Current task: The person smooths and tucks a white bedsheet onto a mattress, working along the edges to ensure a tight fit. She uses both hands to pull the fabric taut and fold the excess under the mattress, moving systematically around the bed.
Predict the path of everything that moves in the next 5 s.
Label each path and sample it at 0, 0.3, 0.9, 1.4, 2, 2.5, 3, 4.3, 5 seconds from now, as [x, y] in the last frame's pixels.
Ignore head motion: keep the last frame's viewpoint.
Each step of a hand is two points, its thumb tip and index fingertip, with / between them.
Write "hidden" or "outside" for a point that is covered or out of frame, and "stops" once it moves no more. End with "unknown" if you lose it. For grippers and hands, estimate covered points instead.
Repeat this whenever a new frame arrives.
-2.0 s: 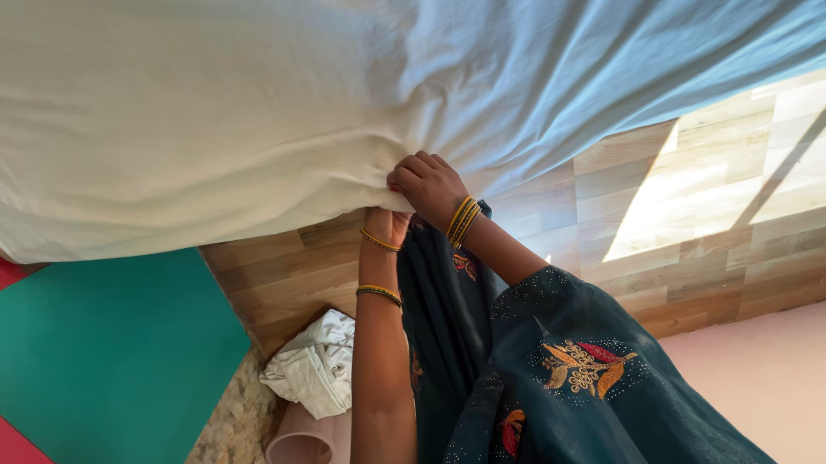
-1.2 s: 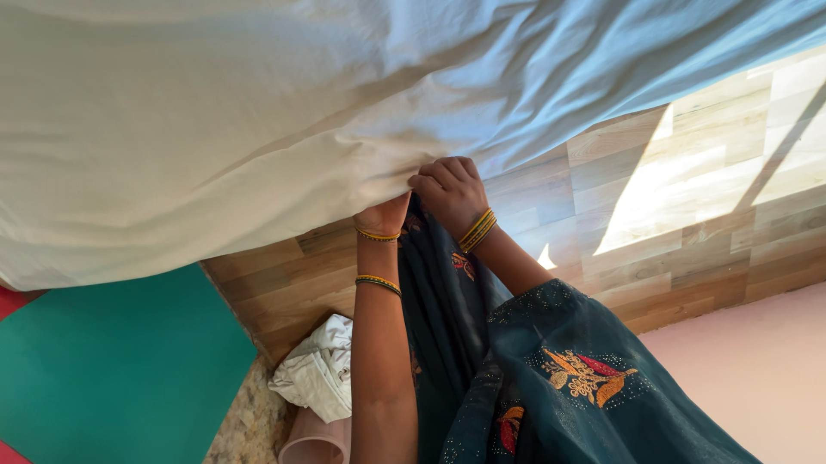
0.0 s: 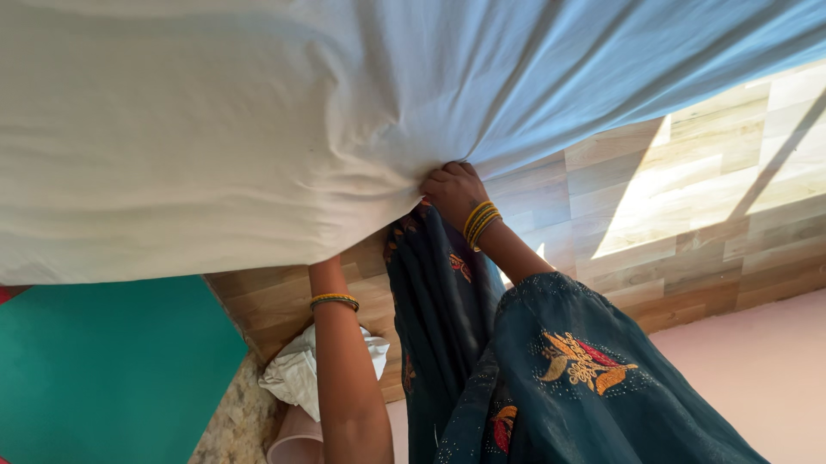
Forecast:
white bedsheet: [361, 110] [358, 117] [331, 130] [319, 119] [306, 96] [281, 111] [216, 152] [171, 178] [166, 178]
left hand: [296, 196]/[313, 174] [269, 189]/[285, 165] [258, 196]/[268, 173] [249, 212]/[256, 190] [257, 202]/[262, 182] [280, 203]/[284, 185] [278, 254]/[284, 243] [41, 306]/[59, 271] [15, 313]/[61, 308]
right hand: [427, 195]/[426, 192] [428, 201]/[427, 195] [362, 185]/[353, 148] [352, 183]/[347, 137] [350, 183]/[349, 141] [359, 182]/[355, 139] [261, 249]/[266, 222] [139, 276]/[119, 273] [157, 300]/[149, 289]

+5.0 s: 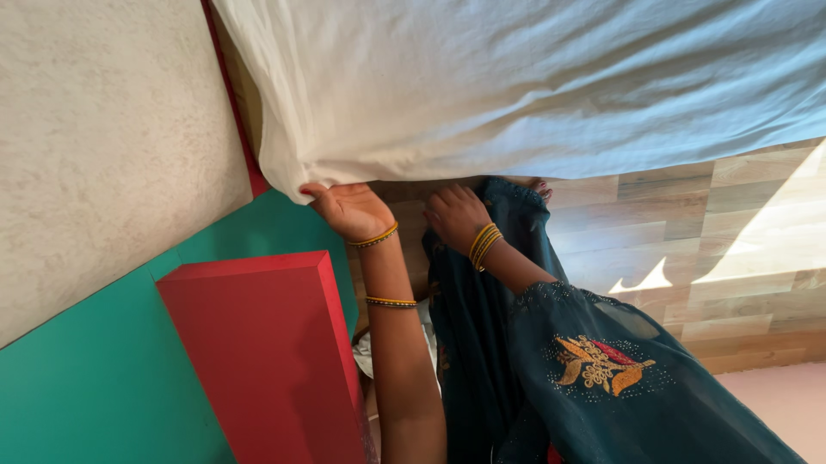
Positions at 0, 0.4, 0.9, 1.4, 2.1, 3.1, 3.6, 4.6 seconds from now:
white bedsheet: [503, 84] [487, 89] [483, 88] [476, 93] [479, 87] [487, 88] [491, 72] [498, 68]
left hand: [305, 196]/[338, 202] [273, 190]/[272, 155] [259, 190]/[258, 150] [263, 197]/[263, 153] [297, 208]/[291, 199] [286, 194]/[277, 197] [317, 141]/[300, 126] [299, 165]/[279, 179]
right hand: [428, 212]/[426, 198] [410, 161]/[414, 147] [402, 155]/[404, 140] [385, 160]/[382, 142] [375, 223]/[359, 210] [490, 188]/[484, 203] [490, 191]/[481, 212] [487, 148]/[490, 119]

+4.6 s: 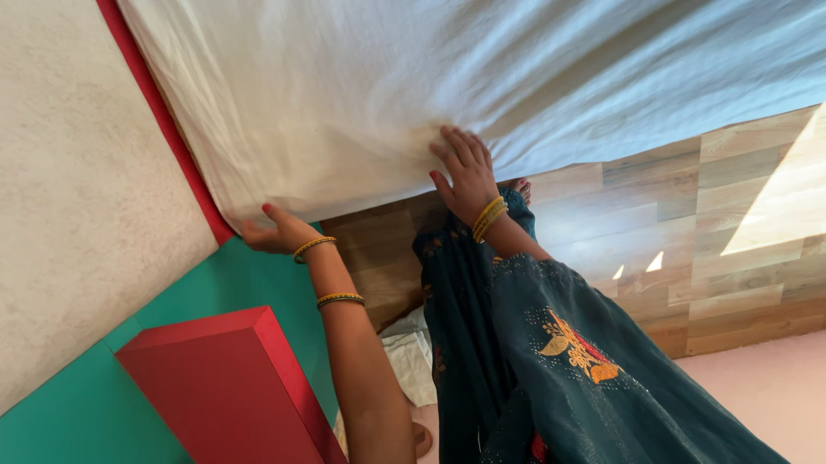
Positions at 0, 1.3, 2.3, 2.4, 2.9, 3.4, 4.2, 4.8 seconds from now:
white bedsheet: [439, 90] [435, 97] [418, 76] [433, 64] [474, 52] [478, 58] [439, 66] outside
tan mattress: [187, 148] [182, 141] hidden hidden hidden hidden [209, 96] hidden
left hand: [262, 205]/[247, 219] [229, 216]/[235, 198] [523, 182]/[534, 170] [538, 171]/[544, 162] [539, 158]/[546, 154] [539, 174]/[549, 166] [453, 174]/[465, 142] [616, 147]/[615, 134]
right hand: [434, 172]/[433, 143] [422, 175]/[415, 185] [570, 154]/[573, 148] [587, 150]/[591, 128] [601, 152]/[600, 151] [592, 138]/[577, 140] [565, 150]/[550, 159] [666, 146]/[647, 152]

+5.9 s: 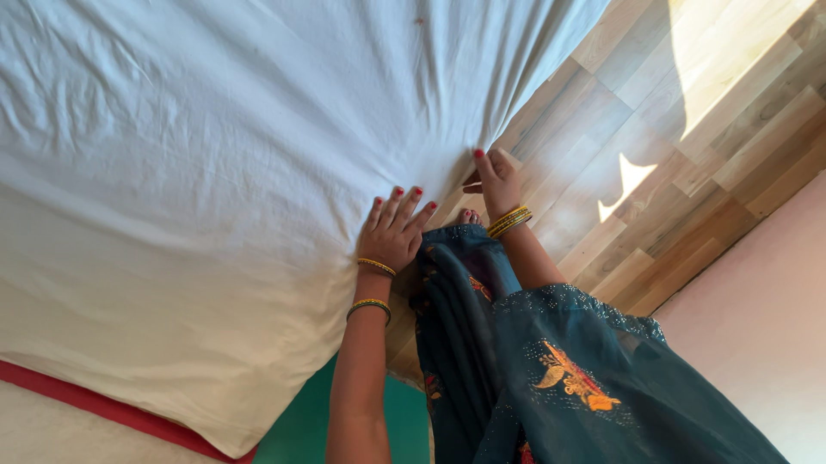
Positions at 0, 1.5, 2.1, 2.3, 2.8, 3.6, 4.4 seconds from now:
white bedsheet: [252, 174] [261, 65] [264, 24] [263, 18] [284, 26] [297, 61] [310, 74]
left hand: [416, 224]/[434, 201] [416, 227]/[434, 204] [415, 231]/[433, 205] [414, 229]/[430, 202] [418, 226]/[431, 202] [435, 214]/[440, 188] [475, 99]/[478, 60]
right hand: [479, 150]/[474, 163] [492, 121]/[512, 116] [390, 106]/[400, 60] [389, 106]/[397, 60] [386, 106]/[394, 60] [553, 55]/[551, 55] [548, 52]/[534, 65]

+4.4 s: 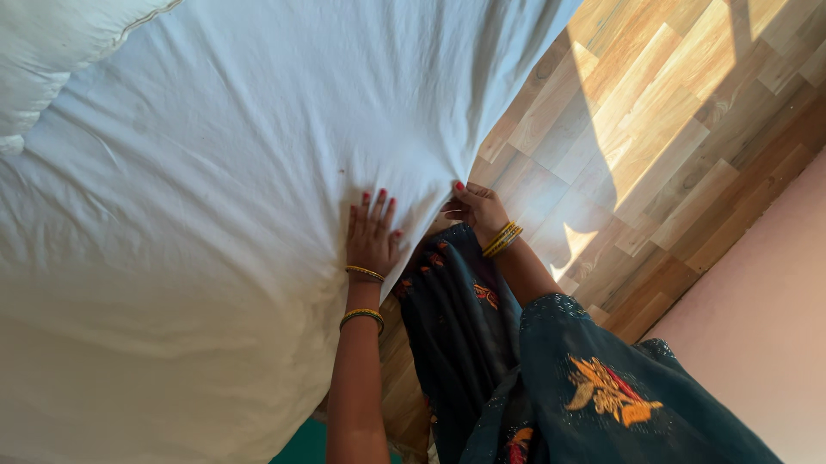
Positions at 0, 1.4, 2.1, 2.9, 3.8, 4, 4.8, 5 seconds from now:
white bedsheet: [252, 219] [252, 183] [256, 162] [296, 96] [302, 64] [305, 60] [306, 38] [310, 34]
left hand: [397, 227]/[395, 198] [422, 236]/[435, 212] [421, 238]/[433, 212] [458, 136]/[456, 97] [474, 152]/[482, 115] [475, 156]/[485, 119] [487, 106]/[490, 64] [489, 107]/[495, 64]
right hand: [458, 184]/[449, 193] [398, 159]/[399, 126] [402, 165]/[398, 131] [504, 91]/[507, 92] [502, 84]/[492, 97] [497, 67]/[499, 92] [548, 17]/[549, 38] [530, 10]/[541, 39]

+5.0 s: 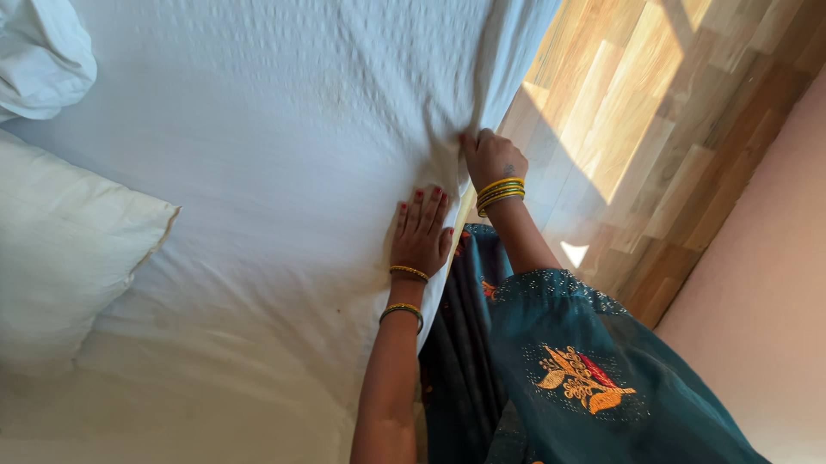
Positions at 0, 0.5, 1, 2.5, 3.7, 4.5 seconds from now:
white bedsheet: [277, 219] [280, 210] [285, 205] [305, 138] [317, 123] [335, 119]
left hand: [449, 228]/[444, 194] [453, 234]/[458, 205] [450, 233]/[453, 200] [484, 163]/[486, 131] [503, 121]/[510, 83] [503, 131]/[510, 94]
right hand: [463, 134]/[480, 150] [499, 139]/[496, 154] [504, 144]/[498, 166] [535, 90]/[527, 99] [538, 30]/[537, 57] [447, 56]/[428, 13]

